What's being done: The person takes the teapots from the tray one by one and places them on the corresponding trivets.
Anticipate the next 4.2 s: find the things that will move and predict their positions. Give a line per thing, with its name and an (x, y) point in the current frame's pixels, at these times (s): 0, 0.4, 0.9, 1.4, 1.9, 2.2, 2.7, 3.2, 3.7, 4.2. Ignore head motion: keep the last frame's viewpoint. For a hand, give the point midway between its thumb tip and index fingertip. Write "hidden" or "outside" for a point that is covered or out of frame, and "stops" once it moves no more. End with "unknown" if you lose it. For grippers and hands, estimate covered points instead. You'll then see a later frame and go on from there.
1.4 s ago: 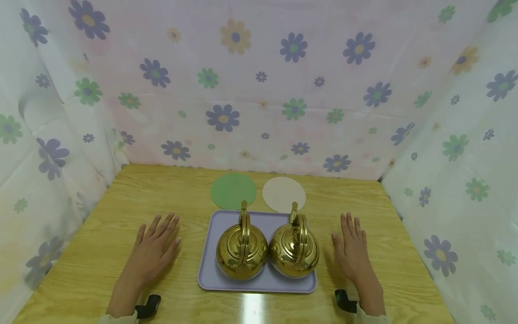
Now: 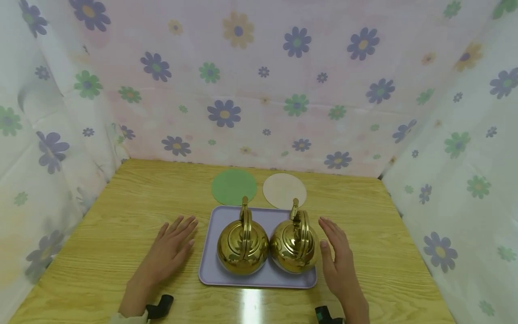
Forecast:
gold metal teapot: (295, 246) (295, 246) (295, 246) (293, 246) (294, 246) (294, 245) (293, 244) (292, 238) (291, 234) (291, 231)
left hand: (190, 231) (197, 232) (204, 233) (206, 234) unknown
right hand: (315, 228) (307, 229) (304, 228) (299, 227) (293, 228) (293, 230) (293, 230) (290, 223) (290, 218) (290, 215)

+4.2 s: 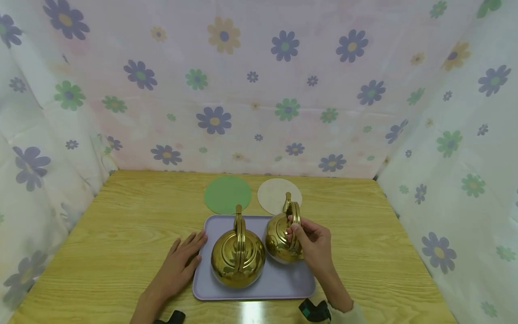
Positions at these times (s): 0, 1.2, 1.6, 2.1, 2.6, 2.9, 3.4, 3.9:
gold metal teapot: (287, 238) (284, 232) (284, 228) (283, 224) (282, 222) (281, 220) (281, 219) (280, 216)
right hand: (285, 221) (284, 216) (283, 215) (283, 216) (282, 213) (282, 209) (282, 205) (281, 201)

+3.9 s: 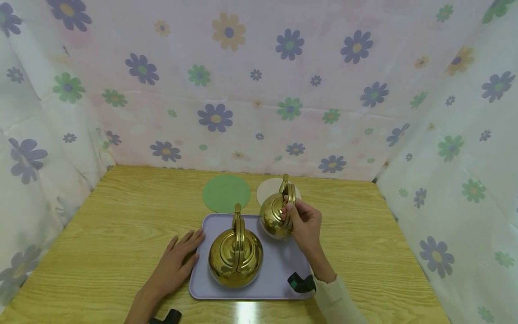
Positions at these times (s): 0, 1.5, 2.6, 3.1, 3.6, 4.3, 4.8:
gold metal teapot: (280, 216) (281, 206) (280, 199) (278, 195) stops
right hand: (281, 201) (282, 188) (281, 178) (279, 175) (278, 174) stops

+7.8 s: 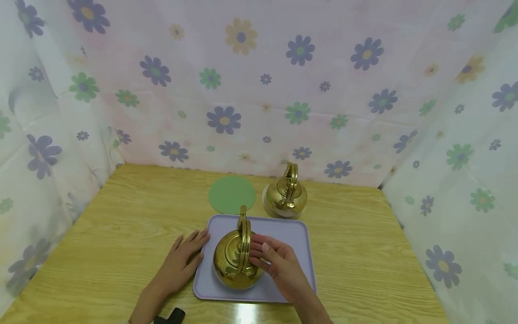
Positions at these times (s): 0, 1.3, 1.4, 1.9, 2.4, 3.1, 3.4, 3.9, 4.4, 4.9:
gold metal teapot: (240, 258) (239, 258) (239, 258) (239, 257) (239, 256) (239, 248) (238, 242) (237, 237) (239, 230) (238, 224)
right hand: (250, 240) (233, 235) (234, 235) (234, 235) (234, 233) (236, 224) (234, 219) (234, 212) (236, 207) (237, 202)

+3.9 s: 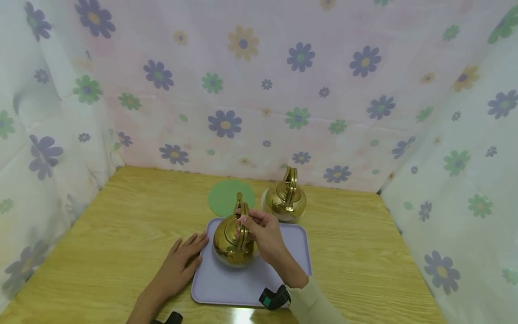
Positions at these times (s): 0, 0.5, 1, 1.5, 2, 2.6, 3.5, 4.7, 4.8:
gold metal teapot: (236, 240) (238, 233) (238, 227) (237, 224) (238, 222) (237, 220) (235, 215) stops
right hand: (234, 214) (236, 209) (237, 204) (237, 201) (238, 197) (235, 194) (233, 189) stops

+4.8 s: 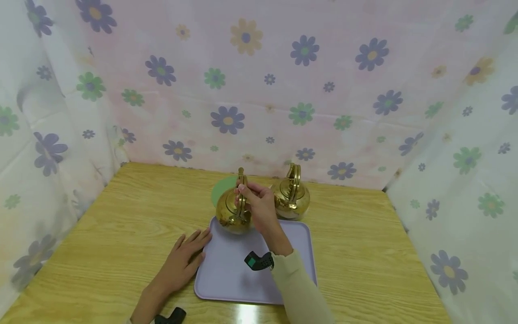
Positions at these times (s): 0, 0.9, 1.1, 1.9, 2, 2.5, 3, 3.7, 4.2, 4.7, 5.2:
gold metal teapot: (236, 211) (235, 207) (235, 206) (235, 200) (234, 199) (233, 196) stops
right hand: (232, 183) (232, 178) (231, 177) (231, 171) (230, 170) (229, 165) stops

